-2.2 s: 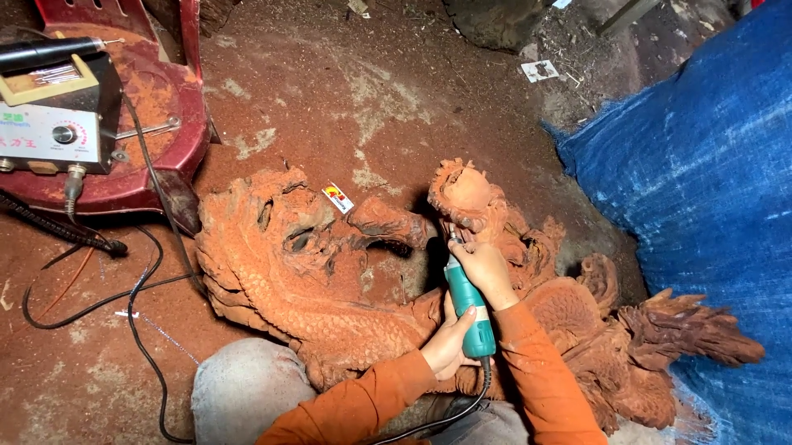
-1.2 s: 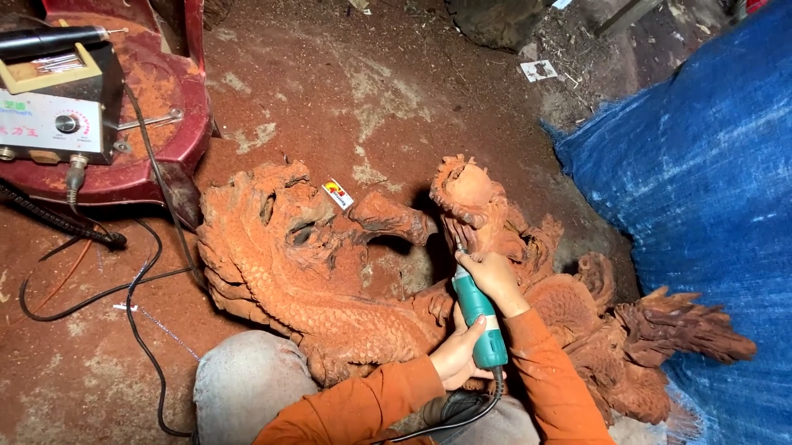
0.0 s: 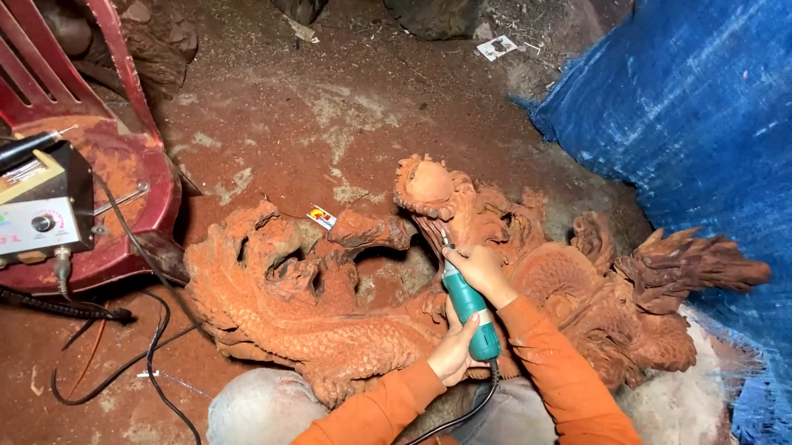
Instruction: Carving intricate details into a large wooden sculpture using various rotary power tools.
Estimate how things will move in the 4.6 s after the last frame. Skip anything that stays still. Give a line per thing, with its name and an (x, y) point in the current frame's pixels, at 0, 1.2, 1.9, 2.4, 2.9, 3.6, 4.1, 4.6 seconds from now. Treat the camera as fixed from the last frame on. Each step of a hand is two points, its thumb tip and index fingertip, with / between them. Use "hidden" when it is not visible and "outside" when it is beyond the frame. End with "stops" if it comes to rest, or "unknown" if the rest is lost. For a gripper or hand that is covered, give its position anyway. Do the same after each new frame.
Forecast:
teal corded rotary grinder: (469, 309) (473, 311) (459, 302) (452, 294) (450, 292) (443, 290) (428, 285) (354, 272)
left hand: (475, 316)/(463, 298) (477, 315)/(457, 294) (463, 303)/(448, 284) (453, 291)/(446, 277) (450, 290)/(449, 276) (447, 292)/(429, 271) (430, 284)/(420, 267) (375, 292)/(358, 242)
right hand: (448, 251)/(455, 265) (451, 252)/(459, 270) (432, 246)/(444, 265) (425, 238)/(438, 259) (424, 238)/(440, 256) (417, 235)/(424, 244) (404, 229)/(414, 241) (385, 221)/(374, 225)

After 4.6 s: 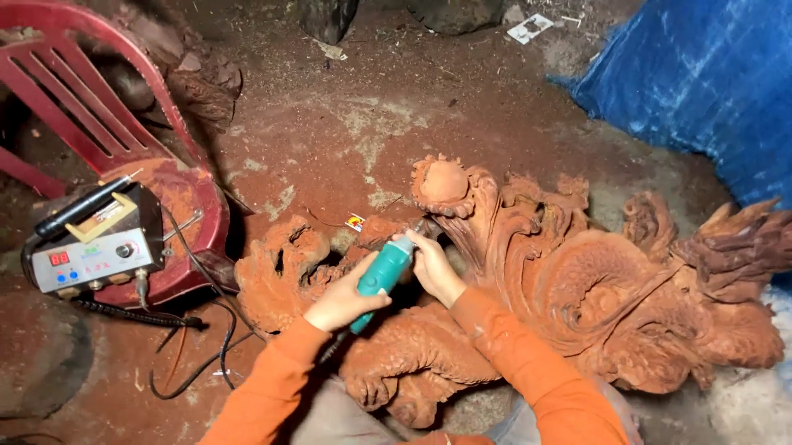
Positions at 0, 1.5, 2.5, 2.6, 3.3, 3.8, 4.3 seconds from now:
teal corded rotary grinder: (380, 279) (403, 291) (415, 291) (415, 294) (426, 291) (457, 288) (449, 286)
left hand: (399, 298)/(383, 250) (417, 304)/(391, 261) (425, 297)/(399, 266) (423, 297)/(399, 266) (438, 300)/(416, 275) (468, 294)/(462, 280) (461, 293)/(449, 276)
right hand: (408, 228)/(398, 233) (405, 228)/(397, 234) (408, 231)/(412, 240) (409, 232)/(413, 243) (407, 236)/(413, 247) (418, 236)/(434, 250) (421, 231)/(423, 244)

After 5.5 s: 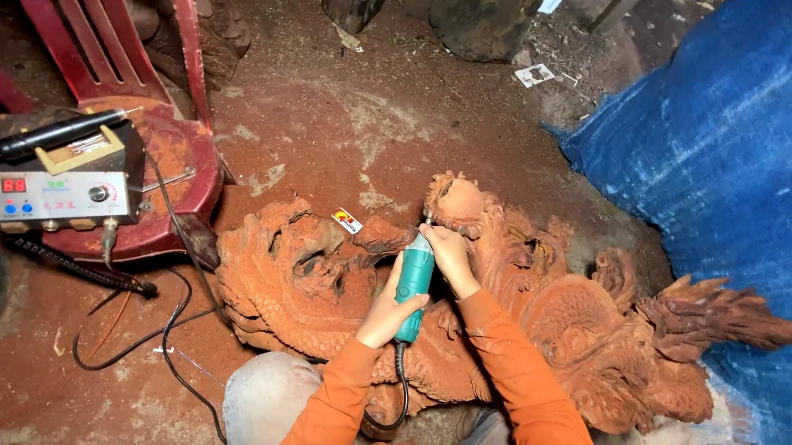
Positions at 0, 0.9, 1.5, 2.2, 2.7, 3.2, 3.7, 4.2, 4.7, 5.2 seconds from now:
teal corded rotary grinder: (413, 284) (463, 305) (466, 306) (453, 305) (437, 299) (437, 298) (443, 297) (439, 296) (425, 282) (418, 279)
left hand: (434, 288)/(407, 244) (480, 321)/(451, 272) (484, 319)/(450, 273) (462, 328)/(442, 271) (456, 320)/(439, 262) (450, 317)/(437, 262) (455, 318)/(433, 263) (460, 318)/(433, 260) (447, 304)/(432, 245) (445, 296)/(427, 241)
right hand: (419, 229)/(423, 237) (467, 246)/(456, 258) (464, 243)/(454, 255) (462, 247)/(450, 262) (451, 242)/(446, 250) (456, 241)/(447, 248) (456, 235)/(447, 240) (449, 236)/(442, 247) (450, 228)/(441, 238) (442, 227)/(434, 235)

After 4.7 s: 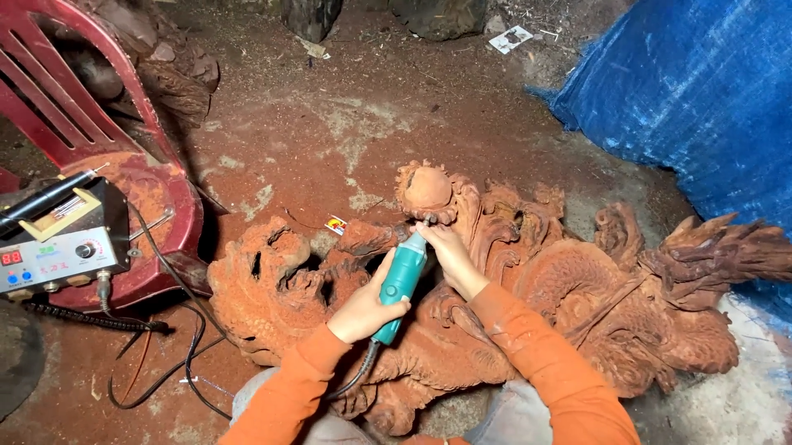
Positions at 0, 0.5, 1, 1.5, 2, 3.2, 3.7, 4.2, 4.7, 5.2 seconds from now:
teal corded rotary grinder: (398, 284) (392, 282) (387, 270) (387, 278) (400, 290) (431, 285) (419, 274) (427, 270) (421, 275) (464, 333)
left hand: (418, 303)/(398, 246) (412, 297)/(393, 243) (399, 288)/(389, 233) (402, 298)/(388, 243) (414, 309)/(393, 257) (449, 306)/(428, 252) (446, 293)/(426, 242) (452, 290)/(432, 237) (440, 295)/(420, 242) (487, 363)/(441, 297)
right hand: (415, 225)/(410, 236) (409, 225)/(406, 234) (414, 216)/(405, 222) (407, 222)/(402, 231) (408, 233)/(408, 248) (443, 229)/(432, 242) (437, 224)/(428, 240) (446, 218)/(434, 229) (437, 222)/(426, 238) (454, 265)/(442, 275)

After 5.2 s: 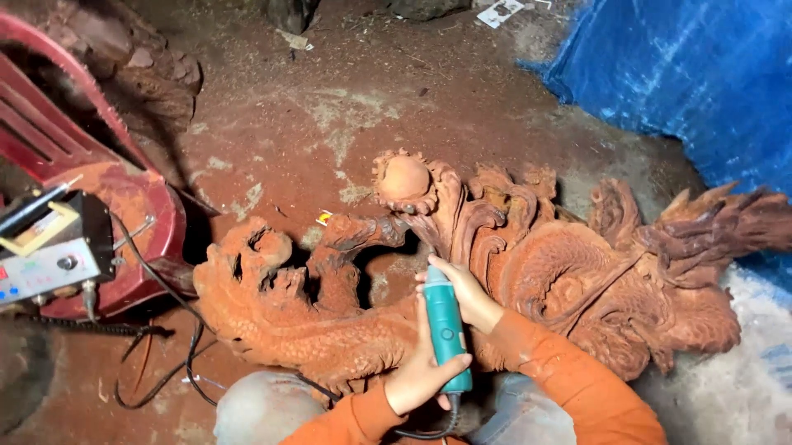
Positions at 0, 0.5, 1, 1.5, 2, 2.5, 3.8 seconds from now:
teal corded rotary grinder: (445, 326) (501, 336) (516, 350) (473, 337) (398, 307) (403, 304) (408, 304)
left hand: (464, 357)/(419, 291) (522, 428)/(474, 335) (488, 440)/(494, 362) (475, 367)/(491, 353) (408, 339)/(404, 273) (409, 337)/(409, 274) (412, 337)/(412, 273)
right hand: (436, 257)/(426, 267) (481, 259)/(471, 279) (497, 275)/(482, 292) (469, 264)/(458, 280) (431, 258)/(416, 270) (440, 264)/(420, 266) (443, 263)/(423, 266)

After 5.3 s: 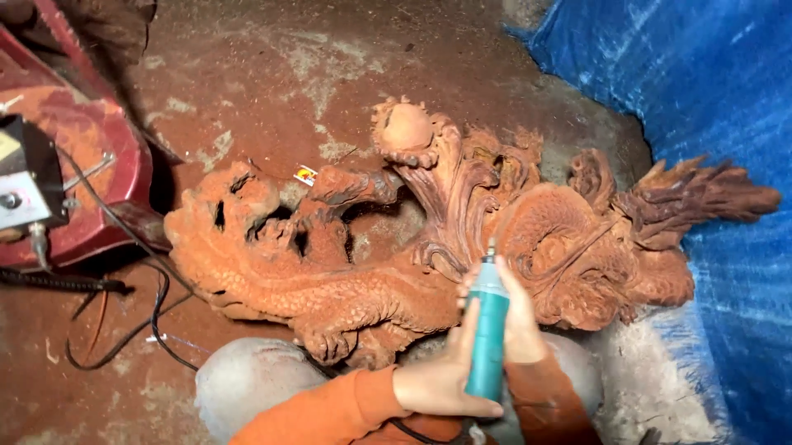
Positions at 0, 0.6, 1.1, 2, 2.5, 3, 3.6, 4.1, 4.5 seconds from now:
teal corded rotary grinder: (486, 330) (529, 344) (528, 305) (518, 316) (526, 314) (536, 292) (552, 297) (545, 303) (528, 304)
left hand: (495, 412)/(472, 300) (532, 350)/(552, 341) (510, 307)/(522, 297) (518, 319)/(522, 316) (523, 315)/(530, 308) (524, 294)/(531, 282) (531, 300)/(542, 291) (530, 302)/(539, 299) (525, 303)/(532, 303)
right hand: (499, 257)/(479, 272) (512, 276)/(498, 287) (511, 266)/(498, 255) (493, 256)/(489, 271) (486, 268)/(494, 280) (509, 264)/(489, 258) (535, 264)/(520, 260) (511, 264)/(504, 270) (487, 258)/(496, 270)

